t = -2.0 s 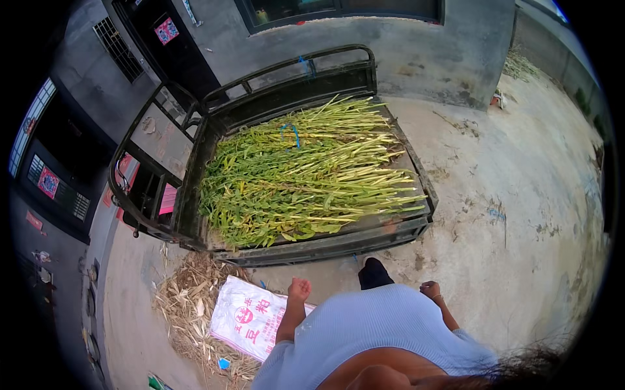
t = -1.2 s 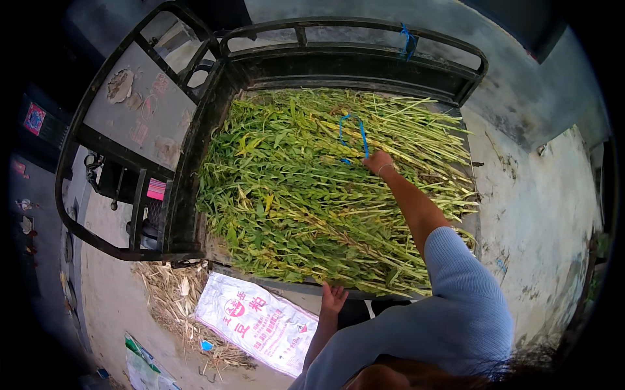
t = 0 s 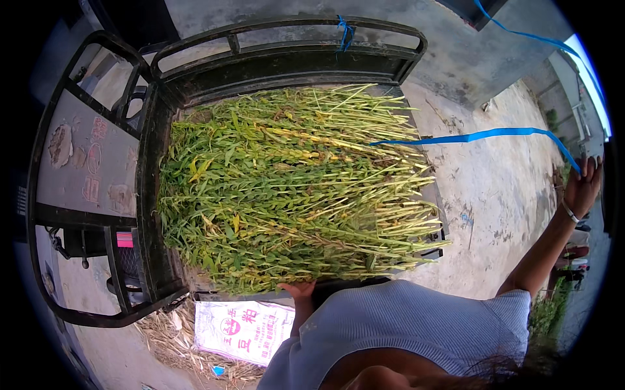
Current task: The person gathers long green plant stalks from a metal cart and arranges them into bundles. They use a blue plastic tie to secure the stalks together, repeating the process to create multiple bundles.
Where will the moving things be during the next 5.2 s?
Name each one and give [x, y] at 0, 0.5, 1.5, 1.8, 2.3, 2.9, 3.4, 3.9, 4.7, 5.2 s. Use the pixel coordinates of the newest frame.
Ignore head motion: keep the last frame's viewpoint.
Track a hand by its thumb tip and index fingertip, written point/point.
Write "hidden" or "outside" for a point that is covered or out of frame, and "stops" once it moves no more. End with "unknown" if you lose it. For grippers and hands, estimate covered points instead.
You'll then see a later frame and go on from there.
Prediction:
blue plastic tie: [547, 135] [397, 272] [344, 118] [337, 113] [366, 169] [357, 211] [364, 233] [338, 260] [333, 277] [342, 287]
large pile of leafy green stalks: [288, 187] [288, 187] [290, 162] [294, 160] [301, 162] [305, 153] [295, 153] stops
left hand: [278, 284]/[296, 265] [273, 284]/[291, 267] [266, 108]/[261, 113] [318, 165]/[303, 128] [311, 182]/[303, 139] [299, 169]/[291, 126] [306, 172]/[297, 139] [318, 243]/[345, 244] [297, 263]/[310, 261] [268, 288]/[274, 274]
right hand: [599, 164]/[594, 163] [372, 287]/[368, 286] [338, 131]/[336, 131] [347, 115]/[340, 115] [399, 242]/[396, 241] [375, 198]/[371, 196] [393, 238]/[391, 236] [362, 281]/[355, 287] [429, 266]/[424, 265] [415, 292]/[412, 287]

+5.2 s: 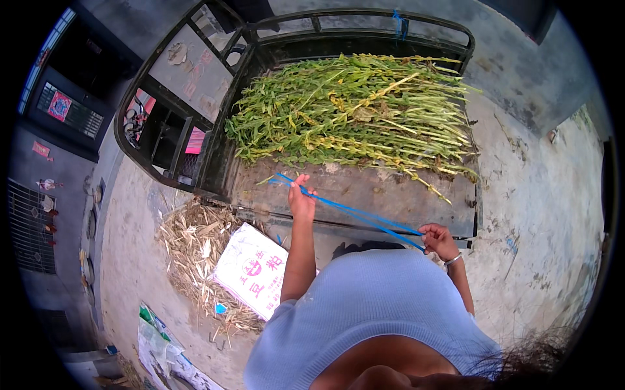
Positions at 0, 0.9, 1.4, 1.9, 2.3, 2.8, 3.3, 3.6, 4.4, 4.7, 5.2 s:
blue plastic tie: [356, 214] [380, 231] [370, 203] [378, 191] [389, 160] [387, 162] [385, 156] [389, 176] [416, 174] stops
bunch of yellow-green pod stalks: hidden hidden hidden [366, 150] [366, 150] [366, 150] [371, 142] [376, 127] [366, 128] [375, 120] [442, 103]
left hand: [292, 182]/[302, 175] [309, 224]/[310, 220] [315, 265]/[319, 265] [331, 282]/[329, 282] [371, 213]/[372, 205] [382, 190]/[377, 185] [390, 183]/[385, 182] [392, 177]/[387, 173] [351, 221]/[351, 220] [348, 212]/[350, 210] [370, 186]/[374, 183]
right hand: [423, 238]/[421, 233] [439, 227]/[440, 231] [400, 185]/[401, 187] [393, 175]/[393, 175] [389, 171]/[390, 170] [404, 171]/[403, 157] [414, 158]/[410, 149] [417, 134]/[412, 128] [418, 131]/[413, 126] [427, 120]/[425, 116] [518, 114]/[516, 107]

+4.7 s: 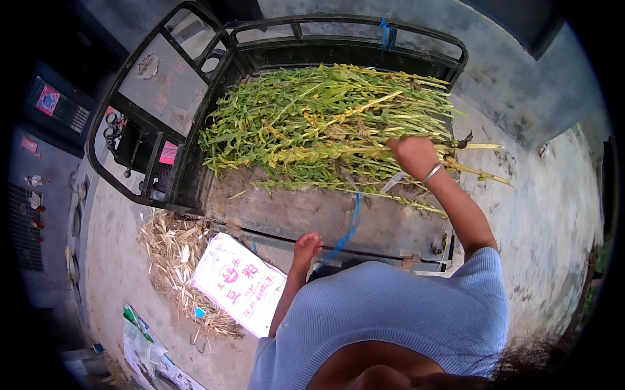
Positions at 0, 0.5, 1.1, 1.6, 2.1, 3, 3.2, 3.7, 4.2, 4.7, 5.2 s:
bunch of yellow-green pod stalks: [342, 152] [409, 159] [355, 73] [323, 144] [329, 150] [332, 153] [327, 156] [318, 158] [324, 163] [329, 161] [324, 169]
short green pod stalk: hidden hidden hidden hidden hidden hidden hidden [345, 186] [358, 184] [349, 210] [333, 208]
gray plastic strip: [390, 184] [390, 184] [390, 184] [390, 184] [390, 184] [390, 184] [390, 184] [390, 184] [390, 184] [390, 184] [389, 203]
left hand: [316, 237]/[318, 234] [336, 215]/[342, 212] [368, 217]/[375, 213] [362, 218]/[368, 219] [360, 220]/[365, 220] [351, 215]/[351, 216] [346, 214]/[347, 216] [345, 227]/[352, 228] [356, 223]/[362, 223] [364, 223]/[368, 226] [353, 228]/[356, 219]
right hand: [402, 152]/[400, 147] [506, 165]/[505, 157] [436, 166]/[443, 157] [335, 170]/[337, 168] [371, 206]/[369, 202] [421, 287]/[425, 282] [368, 242]/[364, 240] [402, 202]/[406, 198] [405, 215]/[400, 215] [386, 214]/[382, 210] [401, 205]/[399, 203]

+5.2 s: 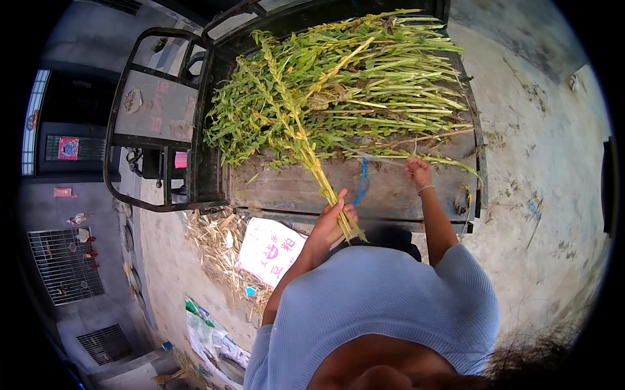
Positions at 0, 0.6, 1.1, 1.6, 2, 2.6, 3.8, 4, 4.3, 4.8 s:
bunch of yellow-green pod stalks: [303, 144] [295, 136] [293, 136] [236, 175] [262, 188] [279, 181] [297, 183] [302, 186] [313, 191] [308, 192]
short green pod stalk: [317, 183] [315, 184] [307, 176] [261, 197] [289, 203] [304, 198] hidden hidden hidden hidden
long yellow pod stalk: [322, 81] [322, 81] [322, 81] [312, 90] [308, 79] [320, 98] [321, 146] [323, 163] [324, 171] [320, 179]
left hand: [341, 201]/[346, 190] [332, 195]/[343, 189] [327, 205]/[333, 201] [289, 260]/[293, 246] [311, 244]/[314, 232] [339, 226]/[338, 216] [353, 212]/[355, 207] [355, 211]/[359, 206] [371, 217]/[380, 216] [381, 214]/[392, 216]
right hand: [409, 161]/[407, 160] [493, 318]/[492, 319] [410, 97]/[404, 88] [367, 51]/[363, 48] [364, 29]/[362, 27] [385, 64]/[382, 60] [388, 199]/[387, 204] [375, 204]/[374, 211] [383, 220]/[385, 221] [389, 233]/[382, 222]

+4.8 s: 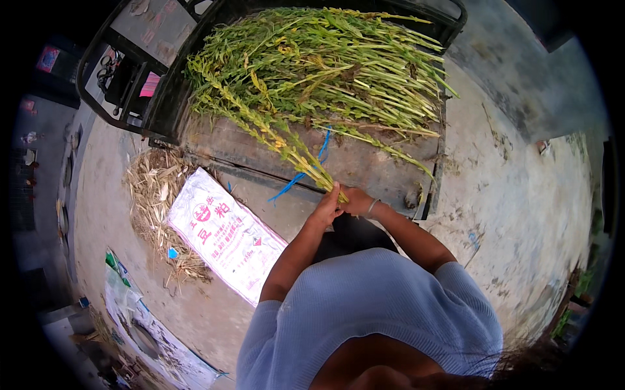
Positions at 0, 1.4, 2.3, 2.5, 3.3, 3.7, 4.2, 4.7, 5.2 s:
blue plastic tie: [316, 162] [332, 174] [328, 161] [334, 156] stops
bunch of yellow-green pod stalks: [271, 139] [306, 146] [315, 149] [325, 153] stops
long yellow pod stalk: [287, 132] [312, 138] [322, 141] [331, 144] [331, 144] hidden hidden hidden hidden
brown-stemmed pod stalk: hidden [357, 141] [357, 141] [357, 141] [362, 142] [393, 135] [430, 140] [341, 161] [338, 165]
curved green pod stalk: [369, 140] [369, 140] [369, 140] [364, 137] [356, 141] stops
left hand: [337, 182]/[345, 190] [332, 200]/[325, 197] [322, 204]/[317, 195] [314, 221]/[307, 215] [319, 212]/[318, 213] [340, 159]/[349, 159] [340, 116]/[354, 115] [281, 129]/[288, 132] [291, 166]/[291, 170]
right hand: [341, 202]/[336, 190] [405, 188]/[395, 175] [409, 190]/[402, 179] [419, 174]/[418, 167] [430, 149]/[429, 144] [461, 154]/[462, 147] [504, 175]/[505, 169] [401, 176]/[403, 174] [377, 173]/[380, 171]

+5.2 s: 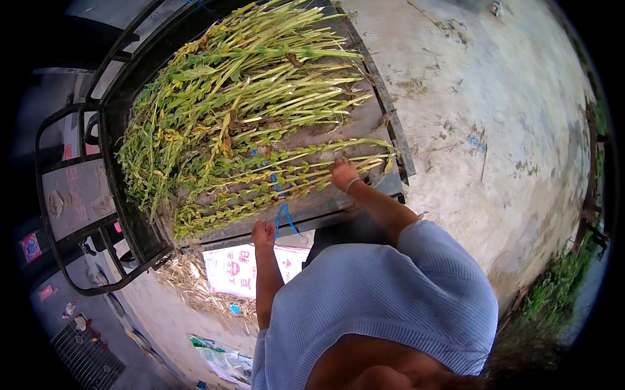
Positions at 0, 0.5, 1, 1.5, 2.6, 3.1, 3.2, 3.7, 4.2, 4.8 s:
brown-stemmed pod stalk: [290, 198] [291, 202] [291, 202] [291, 202] [291, 202] [291, 202] [291, 202] [286, 204] [275, 204] [275, 204]
curved green pod stalk: [303, 151] [303, 151] [303, 151] [303, 151] [303, 151] [303, 151] [303, 151] [303, 151] [288, 152] [274, 175]
left hand: [257, 219]/[261, 219] [281, 243]/[283, 244] [288, 246]/[289, 247] [291, 250]/[292, 251] [315, 281]/[314, 280] [296, 250]/[296, 247] [300, 248]/[299, 246] [303, 264]/[305, 265] [303, 253]/[303, 252] [255, 208]/[267, 203]
right hand: [332, 176]/[334, 170] [387, 167]/[392, 170] [406, 154]/[408, 156] [380, 158]/[381, 154] [292, 168]/[286, 166] [339, 185]/[330, 185] [345, 180]/[338, 180] [364, 172]/[361, 170] [376, 142]/[376, 137] [372, 176]/[375, 163]

